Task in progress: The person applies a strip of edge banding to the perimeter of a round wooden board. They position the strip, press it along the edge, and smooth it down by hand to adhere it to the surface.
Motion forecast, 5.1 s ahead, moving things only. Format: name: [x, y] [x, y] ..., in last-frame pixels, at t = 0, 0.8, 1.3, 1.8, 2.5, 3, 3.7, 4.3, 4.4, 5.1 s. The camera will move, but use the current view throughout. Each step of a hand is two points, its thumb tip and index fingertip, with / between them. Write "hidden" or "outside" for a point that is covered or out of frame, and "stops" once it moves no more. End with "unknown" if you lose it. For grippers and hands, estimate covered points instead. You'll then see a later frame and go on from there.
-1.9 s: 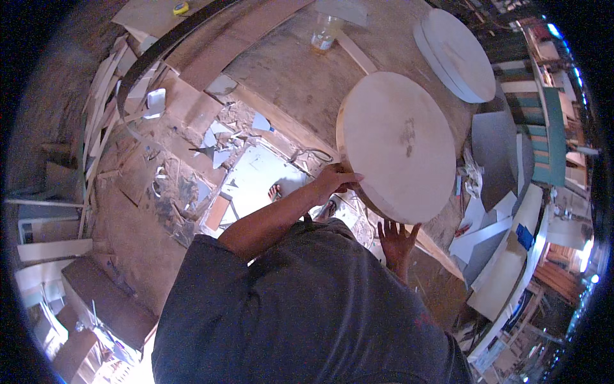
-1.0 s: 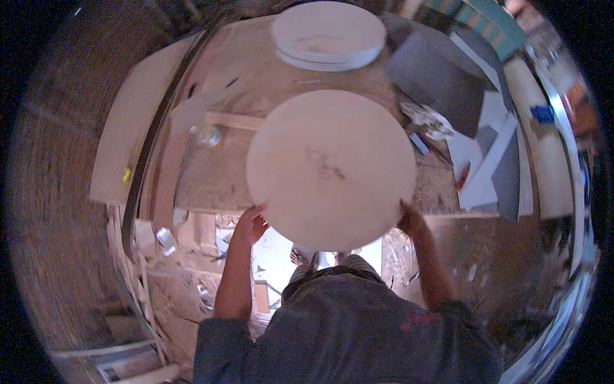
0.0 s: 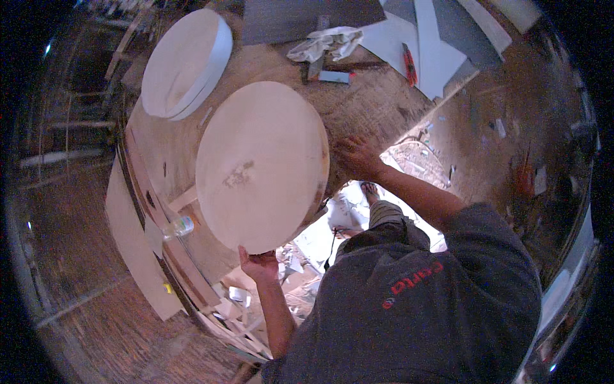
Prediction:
round plywood board with dark stain: [262, 167] [253, 164] [281, 169] stops
metal try square with blue handle: [318, 63] [318, 63] [318, 63] [318, 63] [318, 63] [318, 63] [317, 66] outside [309, 55] [244, 287]
left hand: [238, 245]/[246, 234] [229, 244]/[241, 233] [279, 243]/[287, 229] [285, 245]/[301, 241] [307, 293]/[321, 290] [321, 285]/[324, 284] [328, 288]/[326, 286] [324, 296]/[327, 294] [316, 298]/[320, 295] [263, 313]/[263, 290]
right hand: [342, 163]/[338, 149] [305, 172]/[289, 154] [380, 154]/[379, 141] [382, 154]/[379, 142] [367, 119]/[366, 113] [359, 78]/[362, 74] [332, 76]/[329, 61] [390, 33]/[356, 8] [359, 102]/[339, 68] [298, 302]/[274, 290]

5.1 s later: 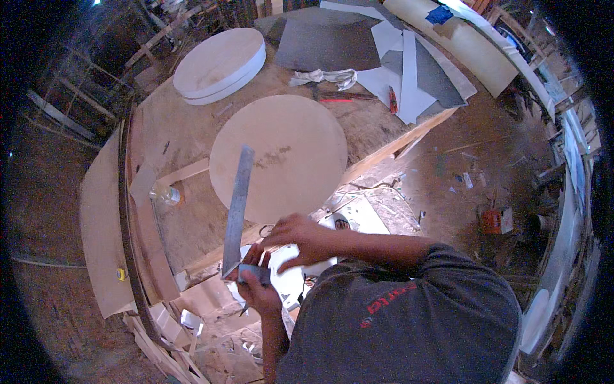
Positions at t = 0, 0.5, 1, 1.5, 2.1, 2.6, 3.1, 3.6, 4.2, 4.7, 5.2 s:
metal try square with blue handle: [236, 223] [220, 227] [247, 200] [279, 148] [333, 179] [321, 199] [324, 200] [323, 201] [321, 207] [327, 202] [326, 203]
red pencil: [337, 100] [337, 100] [344, 110] [413, 224] [373, 306] [382, 317] [343, 323] [358, 323] [365, 262] [333, 230] [322, 214]
left hand: [242, 272]/[245, 252] [213, 281]/[204, 277] [209, 245]/[199, 236] [214, 165]/[212, 149] [309, 172]/[304, 173] [303, 198]/[296, 197] [309, 197]/[302, 194] [312, 198]/[305, 193] [309, 208]/[305, 199] [313, 204]/[310, 193] [312, 203]/[305, 198]
right hand: [282, 269]/[261, 246] [341, 110]/[341, 103] [354, 115]/[354, 112] [412, 236]/[413, 233] [371, 311]/[369, 311] [376, 321]/[376, 321] [339, 326]/[338, 326] [352, 325]/[353, 325] [359, 270]/[361, 269] [329, 236]/[334, 235] [322, 222]/[322, 220]

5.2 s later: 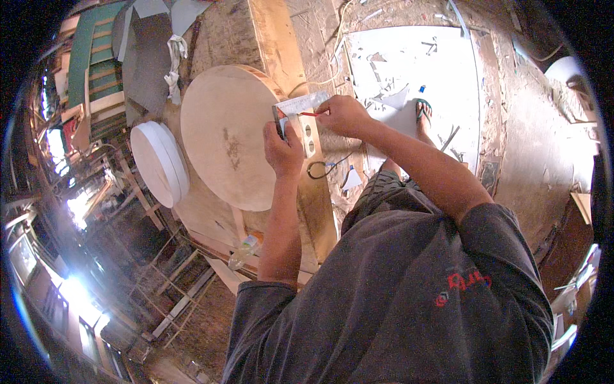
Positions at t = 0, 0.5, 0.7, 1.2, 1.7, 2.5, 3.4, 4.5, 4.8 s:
metal try square with blue handle: [295, 107] [292, 107] [291, 108] [292, 106] [292, 106] [279, 98] [302, 148] [176, 41] [175, 43]
red pencil: [309, 114] [306, 116] [306, 117] [305, 117] [299, 120] [410, 101] [353, 106] [195, 23] [202, 33]
left hand: [288, 123]/[281, 128] [288, 124]/[281, 129] [288, 124]/[281, 129] [289, 122]/[282, 128] [288, 123]/[281, 130] [267, 128]/[266, 132] [298, 165]/[303, 162] [286, 166]/[272, 178] [295, 176]/[282, 190]
right hand: [318, 119]/[319, 114] [314, 121]/[316, 117] [313, 122]/[315, 119] [314, 121]/[315, 118] [311, 123]/[311, 119] [415, 105]/[413, 105] [373, 129]/[351, 102] [204, 26]/[199, 18] [206, 36]/[199, 34]

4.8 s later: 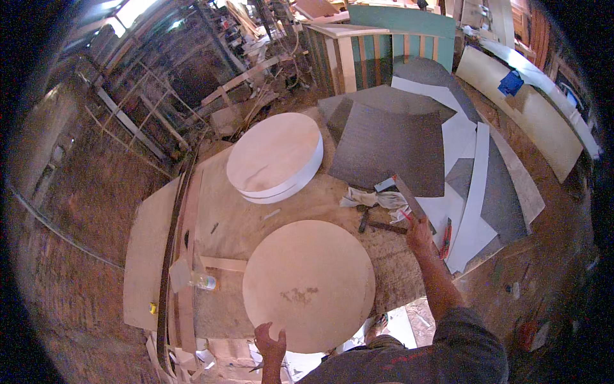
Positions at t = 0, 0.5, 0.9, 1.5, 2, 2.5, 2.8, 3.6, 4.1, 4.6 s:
red pencil: [411, 220] [364, 237] [364, 237] [364, 237] [364, 237] [364, 237] [375, 241] [380, 229] [412, 249] [412, 249]
dark hammer: [383, 226] [383, 226] [383, 226] [383, 226] [383, 226] [383, 226] [383, 226] [383, 226] [388, 228] [406, 219]
left hand: [283, 335]/[269, 325] [305, 335]/[294, 318] [295, 360]/[316, 352] [283, 356]/[302, 349] [296, 319]/[285, 306] [295, 320]/[278, 300] [303, 313]/[285, 294] [332, 310]/[313, 284] stops
right hand: [407, 226]/[411, 216] [368, 294]/[373, 293] [290, 357]/[294, 350] [323, 355]/[321, 348] [396, 332]/[400, 331] [385, 275]/[385, 272] [372, 242]/[369, 234] [390, 230]/[386, 227] [396, 233]/[392, 224] [407, 233]/[408, 223]

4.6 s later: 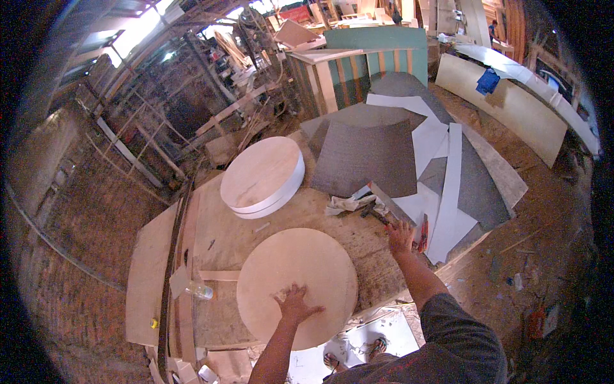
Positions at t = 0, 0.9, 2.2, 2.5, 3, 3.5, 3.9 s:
dark hammer: [383, 219] [382, 237] stops
left hand: [323, 311]/[303, 287] [323, 310]/[308, 287] outside outside outside outside outside
right hand: [389, 235]/[390, 225] [406, 375]/[413, 370] [413, 342]/[415, 339] [411, 333]/[410, 333] [400, 336]/[399, 333] [352, 363]/[354, 358] [346, 356]/[349, 355]

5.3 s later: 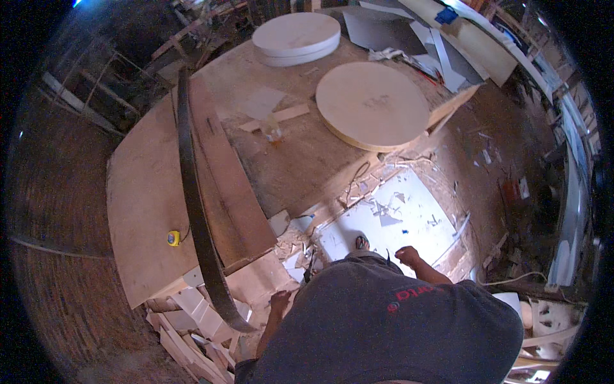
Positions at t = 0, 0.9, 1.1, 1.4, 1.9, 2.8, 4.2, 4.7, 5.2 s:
left hand: [292, 293]/[289, 290] [299, 280]/[294, 280] [302, 280]/[297, 280] [299, 282]/[295, 281] [303, 291]/[300, 290] [302, 291]/[300, 291] [310, 295]/[303, 290] [299, 307]/[294, 307] [307, 316]/[304, 317]
right hand: [394, 257]/[395, 256] [403, 248]/[404, 245] [404, 247]/[407, 245] [406, 188]/[407, 192] [397, 143]/[399, 145] [392, 149]/[393, 151] [393, 145]/[395, 146] [330, 180]/[329, 181] [343, 151]/[341, 153]

